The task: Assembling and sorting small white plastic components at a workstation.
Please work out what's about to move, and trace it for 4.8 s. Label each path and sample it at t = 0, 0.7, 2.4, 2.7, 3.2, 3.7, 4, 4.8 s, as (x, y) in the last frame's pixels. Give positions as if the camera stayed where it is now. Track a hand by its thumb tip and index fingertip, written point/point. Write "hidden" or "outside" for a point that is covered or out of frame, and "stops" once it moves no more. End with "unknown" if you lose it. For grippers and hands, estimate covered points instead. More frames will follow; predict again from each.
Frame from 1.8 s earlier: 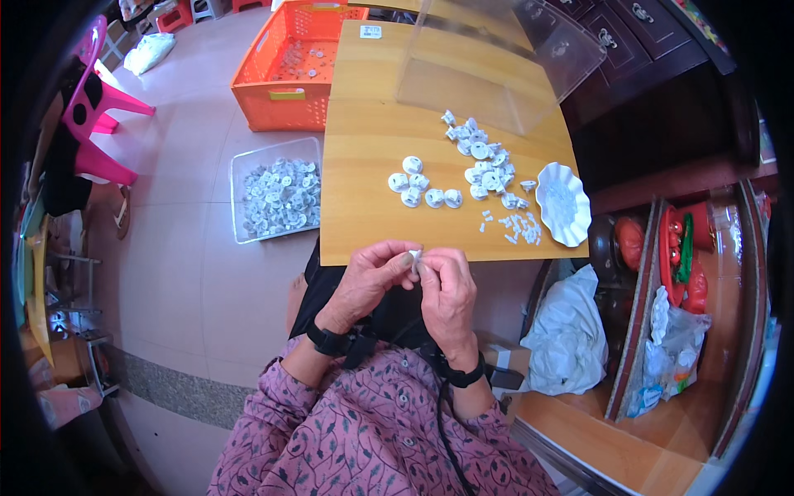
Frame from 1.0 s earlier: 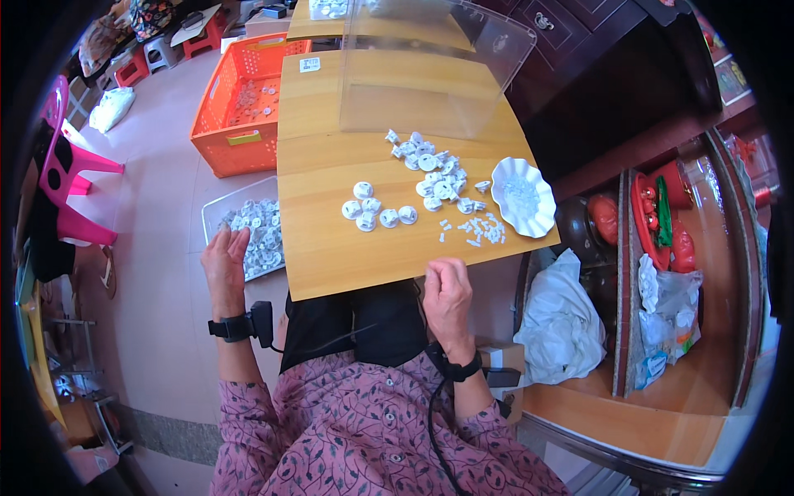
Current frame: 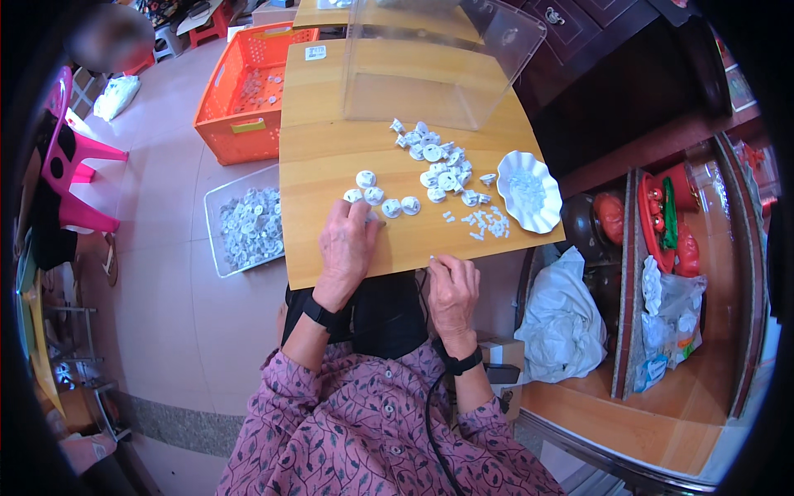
white round plastic component: (371, 216) (387, 256) (391, 271) (388, 274) (383, 275) (387, 279) (385, 278) (322, 250)
tiny white plastic pin: (432, 258) (416, 270) hidden hidden hidden hidden hidden hidden
left hand: (373, 223)/(366, 208) (377, 254)/(387, 239) (376, 277)/(382, 259) (375, 280)/(380, 262) (377, 281)/(382, 264) (382, 281)/(387, 267) (379, 280)/(383, 266) (319, 255)/(323, 241)
right hand: (435, 271)/(435, 259) (420, 276)/(421, 274) (399, 274)/(405, 272) (397, 276)/(402, 274) (395, 279)/(398, 277) (398, 277)/(401, 274) (395, 277)/(399, 276) (419, 252)/(420, 249)

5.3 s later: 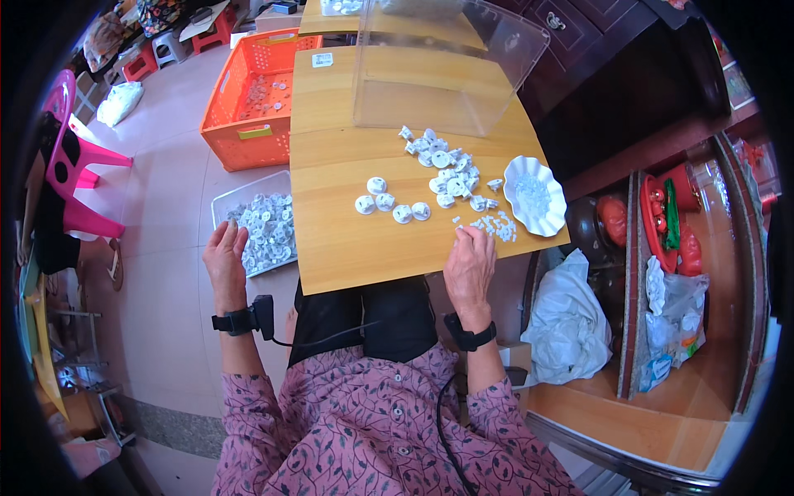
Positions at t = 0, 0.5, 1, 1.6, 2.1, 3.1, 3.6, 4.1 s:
white round plastic component: (402, 213) (402, 213) (407, 214) (406, 241) (403, 259) (408, 270) stops
tiny white plastic pin: hidden (450, 243) (443, 262) (427, 273) (426, 265) hidden hidden hidden
left hand: (230, 222)/(230, 219) (391, 233)/(383, 223) (411, 222)/(403, 203) (404, 248)/(400, 236) (396, 262)/(399, 254) (409, 278)/(409, 270) (407, 273)/(412, 271) (388, 267)/(405, 259)
right hand: (458, 242)/(460, 229) (459, 257)/(458, 241) (446, 274)/(448, 259) (430, 275)/(433, 274) (428, 267)/(426, 266) (424, 278)/(424, 271) (423, 276)/(427, 271) (416, 279)/(423, 276)

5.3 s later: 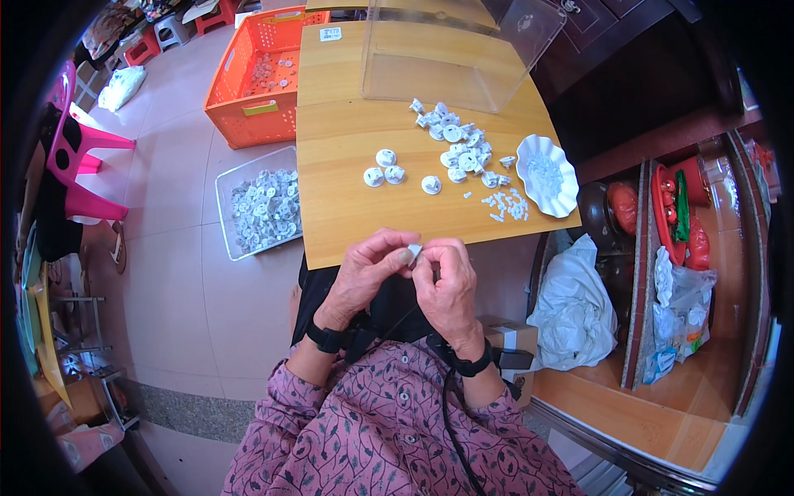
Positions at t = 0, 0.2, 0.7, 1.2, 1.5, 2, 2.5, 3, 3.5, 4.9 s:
white round plastic component: (413, 252) (411, 252) (407, 250) (406, 250) (398, 250) (390, 250) hidden hidden hidden hidden
white round plastic component: (373, 176) (373, 176) (373, 176) (373, 176) (373, 176) (373, 176) (373, 176) (373, 176) (376, 176) (414, 242)
tiny white plastic pin: hidden hidden hidden hidden hidden hidden hidden (465, 197) (447, 225) (441, 249)
left hand: (406, 251)/(416, 240) (403, 250)/(414, 239) (397, 245)/(409, 233) (395, 248)/(407, 236) (387, 245)/(400, 234) (376, 244)/(389, 233) (247, 194)/(253, 188) (334, 194)/(335, 187) (380, 185)/(373, 167) (399, 231)/(413, 225)
right hand: (421, 257)/(430, 255) (420, 256)/(426, 253) (418, 253)/(423, 253) (416, 252)/(418, 252) (410, 252)/(413, 252) (395, 250)/(399, 253) (414, 252)/(419, 251) (466, 216)/(470, 198) (441, 247)/(449, 229) (444, 251)/(445, 246)

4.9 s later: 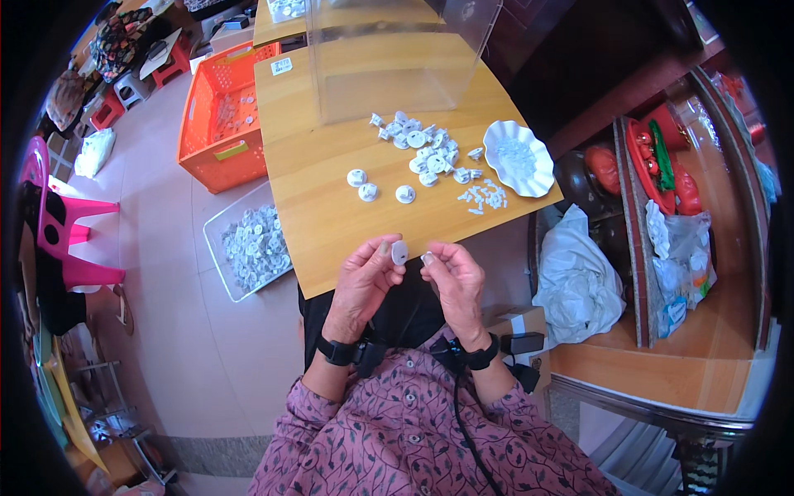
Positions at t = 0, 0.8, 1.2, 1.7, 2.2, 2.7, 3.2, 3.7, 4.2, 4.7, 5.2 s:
white round plastic component: (398, 253) (401, 259) (401, 260) (399, 263) (396, 266) (397, 269) (396, 268) (335, 254) hidden hidden hidden
tiny white plastic pin: hidden hidden hidden hidden hidden hidden hidden hidden (453, 217) (449, 218) (436, 226)
right hand: (429, 255)/(429, 250) (412, 261)/(414, 257) (411, 262)/(411, 259) (410, 264)/(411, 264) (409, 266)/(409, 265) (407, 264)/(412, 262) (407, 265)/(409, 263) (453, 236)/(454, 228) (462, 231)/(457, 214) (456, 237)/(453, 220) (438, 255)/(438, 229)

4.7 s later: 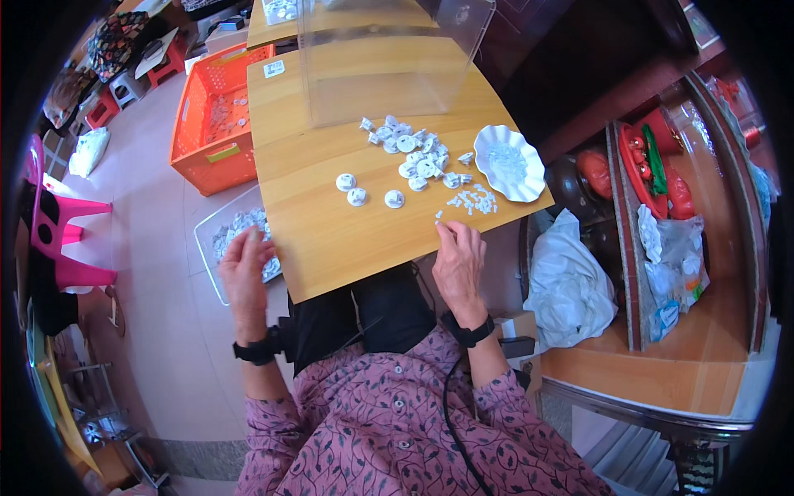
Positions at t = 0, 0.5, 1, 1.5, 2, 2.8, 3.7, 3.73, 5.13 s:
white round plastic component: (395, 198) (395, 198) (398, 203) (393, 218) (379, 241) (386, 258) (391, 263) stops
tiny white plastic pin: (438, 223) (425, 231) hidden hidden hidden (402, 258) hidden hidden hidden
left hand: (256, 233)/(259, 228) (388, 212)/(383, 189) (397, 212)/(395, 193) (397, 224)/(388, 214) (375, 241)/(381, 229) (369, 254)/(385, 241) (374, 263)/(387, 247) (374, 263)/(387, 247) (380, 271)/(386, 252)
right hand: (445, 242)/(442, 225) (427, 260)/(427, 233) (425, 258)/(427, 230) (419, 261)/(419, 259) (416, 261)/(417, 258) (408, 260)/(404, 249) (411, 262)/(410, 252) (411, 262)/(410, 252) (404, 270)/(409, 257)

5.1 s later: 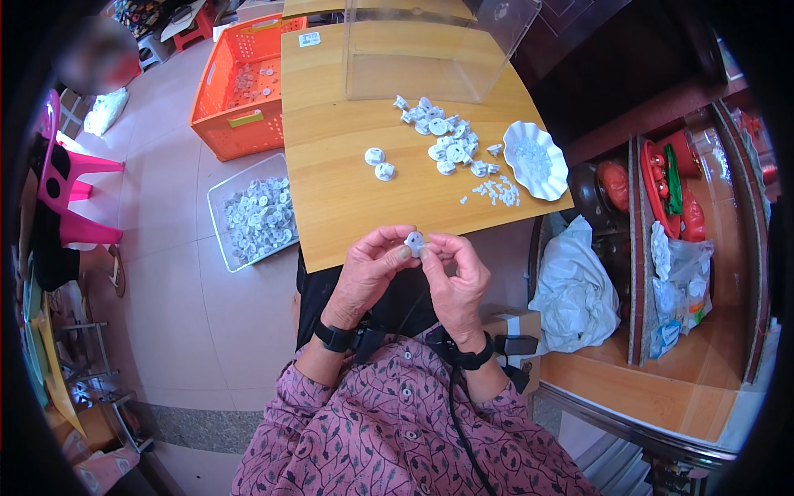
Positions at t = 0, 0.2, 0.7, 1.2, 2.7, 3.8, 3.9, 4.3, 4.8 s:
white round plastic component: (414, 243) (413, 244) (409, 243) (410, 244) (405, 244) (395, 241) (397, 242) (394, 240) hidden
right hand: (427, 250)/(433, 237) (423, 251)/(429, 240) (419, 252)/(425, 246) (417, 252)/(425, 253) (410, 252)/(412, 253) (404, 253)/(405, 246) (404, 253)/(405, 246) (401, 254)/(405, 252) (412, 255)/(417, 254)

